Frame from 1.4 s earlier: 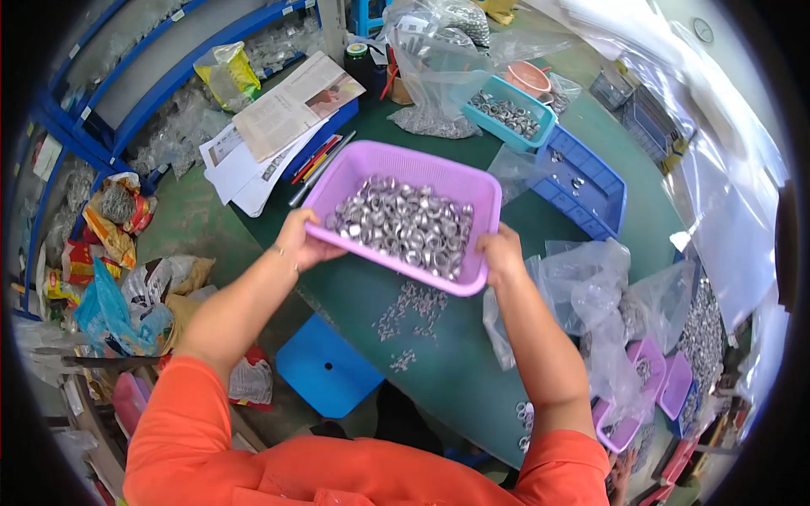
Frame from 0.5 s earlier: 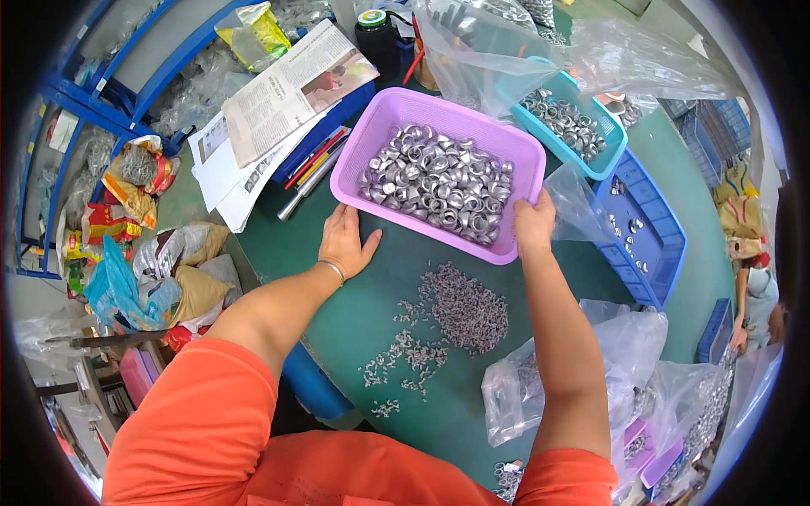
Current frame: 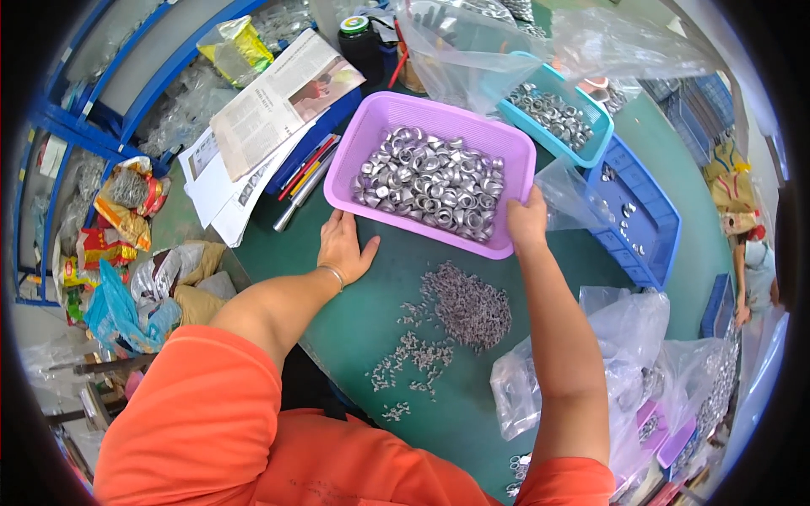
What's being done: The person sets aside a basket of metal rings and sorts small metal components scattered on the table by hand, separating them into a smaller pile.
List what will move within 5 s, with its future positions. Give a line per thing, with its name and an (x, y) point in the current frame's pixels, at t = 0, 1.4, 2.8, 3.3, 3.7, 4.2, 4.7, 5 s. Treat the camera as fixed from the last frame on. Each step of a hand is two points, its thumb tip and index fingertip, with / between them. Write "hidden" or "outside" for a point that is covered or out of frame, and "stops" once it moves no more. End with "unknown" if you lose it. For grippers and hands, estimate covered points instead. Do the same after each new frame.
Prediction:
left hand: (374, 240)/(348, 200) (378, 237)/(353, 193) (225, 487)/(244, 486) unknown
right hand: (509, 199)/(515, 179) (515, 216)/(524, 201) (449, 406)/(467, 407) outside outside outside outside outside

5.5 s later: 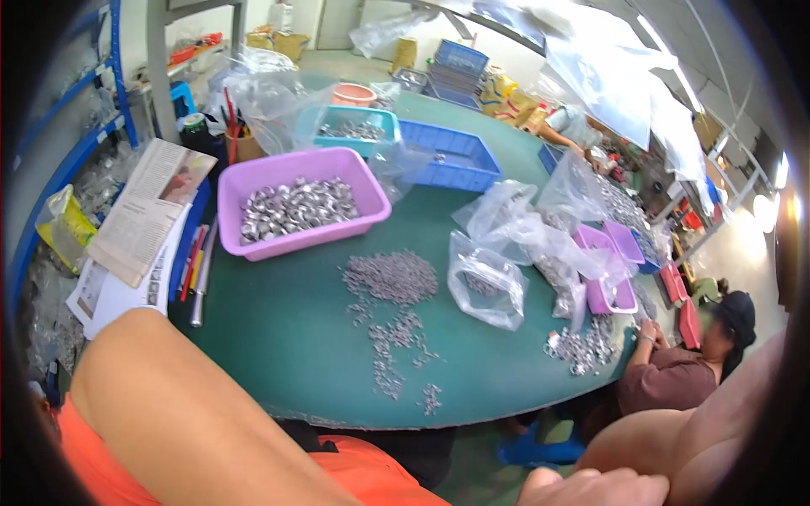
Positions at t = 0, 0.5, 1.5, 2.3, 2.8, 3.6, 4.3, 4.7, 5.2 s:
right hand: (687, 385)/(698, 393) (677, 395)/(691, 406) (459, 417)/(462, 409) (416, 405)/(416, 398) (443, 363)/(445, 356) (451, 371)/(451, 365) (433, 386)/(442, 367) (432, 397)/(430, 390) (445, 381)/(440, 373)

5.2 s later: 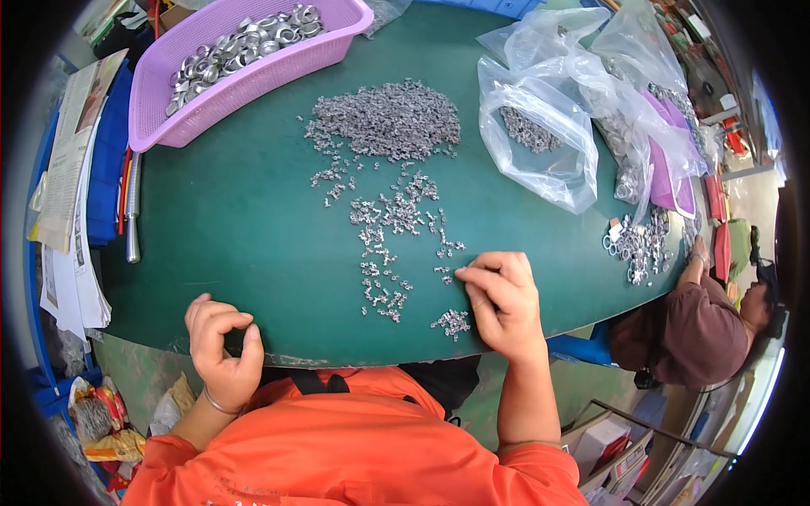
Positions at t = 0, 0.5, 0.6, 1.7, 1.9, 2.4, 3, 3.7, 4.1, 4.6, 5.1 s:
left hand: (248, 331)/(248, 331) outside outside (419, 386)/(414, 390) (415, 388)/(413, 389) (416, 390)/(413, 392) stops
right hand: (476, 280)/(469, 271) (480, 275)/(483, 265) (480, 275)/(483, 265) (484, 276)/(485, 268) (479, 280)/(481, 274) (479, 289)/(481, 282) (469, 311)/(468, 299) (457, 288)/(461, 280) (468, 292)/(472, 289) (474, 295)/(476, 289) (472, 276)/(474, 264)

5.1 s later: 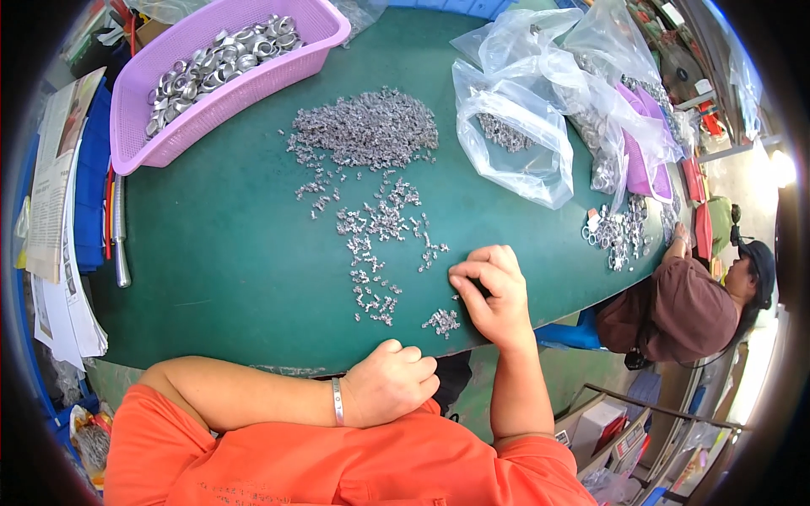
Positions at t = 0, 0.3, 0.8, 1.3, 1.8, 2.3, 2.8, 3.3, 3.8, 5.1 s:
right hand: (457, 274)/(458, 263) (441, 274)/(437, 265) (437, 295)/(437, 286) (441, 277)/(431, 264) (450, 273)/(448, 264) (440, 295)/(441, 284) (441, 271)/(444, 265) (451, 266)/(455, 260) (458, 263)/(459, 252) (443, 270)/(443, 260)

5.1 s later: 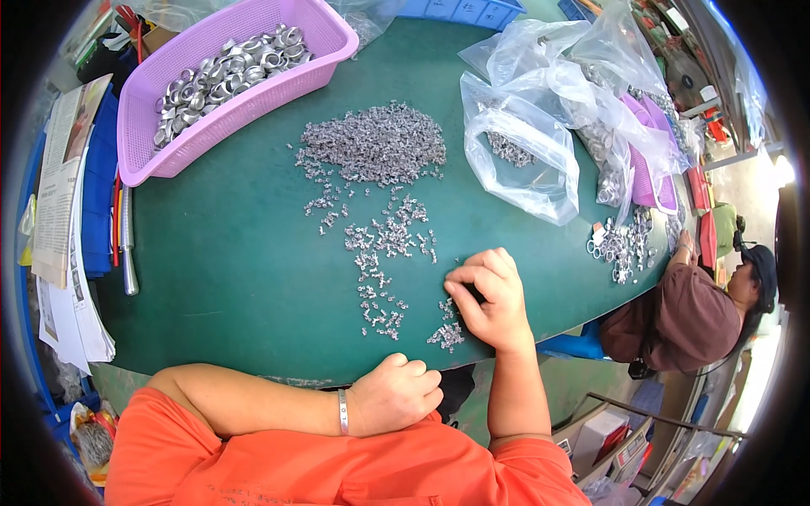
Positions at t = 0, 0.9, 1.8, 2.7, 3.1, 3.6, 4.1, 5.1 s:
right hand: (448, 284)/(449, 275) (444, 268)/(440, 258) (450, 230)/(423, 222) (461, 281)/(458, 256) (460, 286)/(458, 272) (450, 290)/(442, 277) (435, 278)/(433, 272) (441, 252)/(435, 242)

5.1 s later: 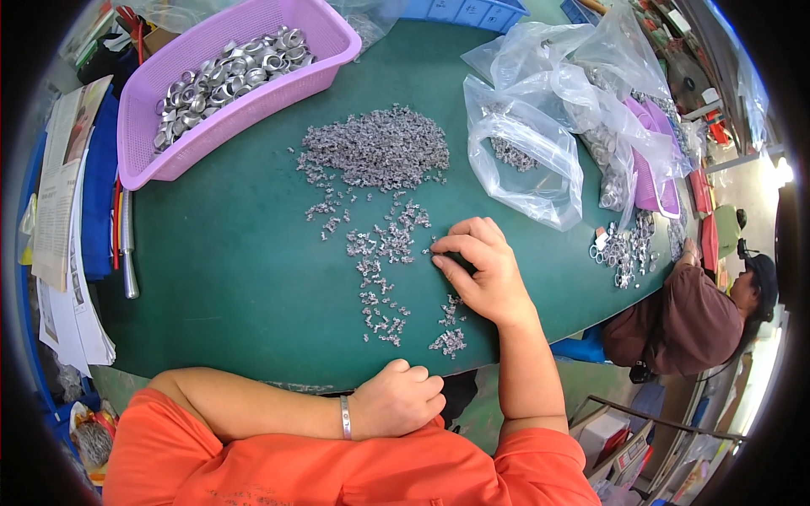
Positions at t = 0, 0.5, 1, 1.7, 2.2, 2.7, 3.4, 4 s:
right hand: (442, 257)/(437, 247) (449, 263)/(452, 257) (445, 261)/(439, 251) (450, 272)/(439, 268) (461, 253)/(458, 245) (460, 276)/(431, 265) (464, 261)/(457, 250) (455, 276)/(456, 269)

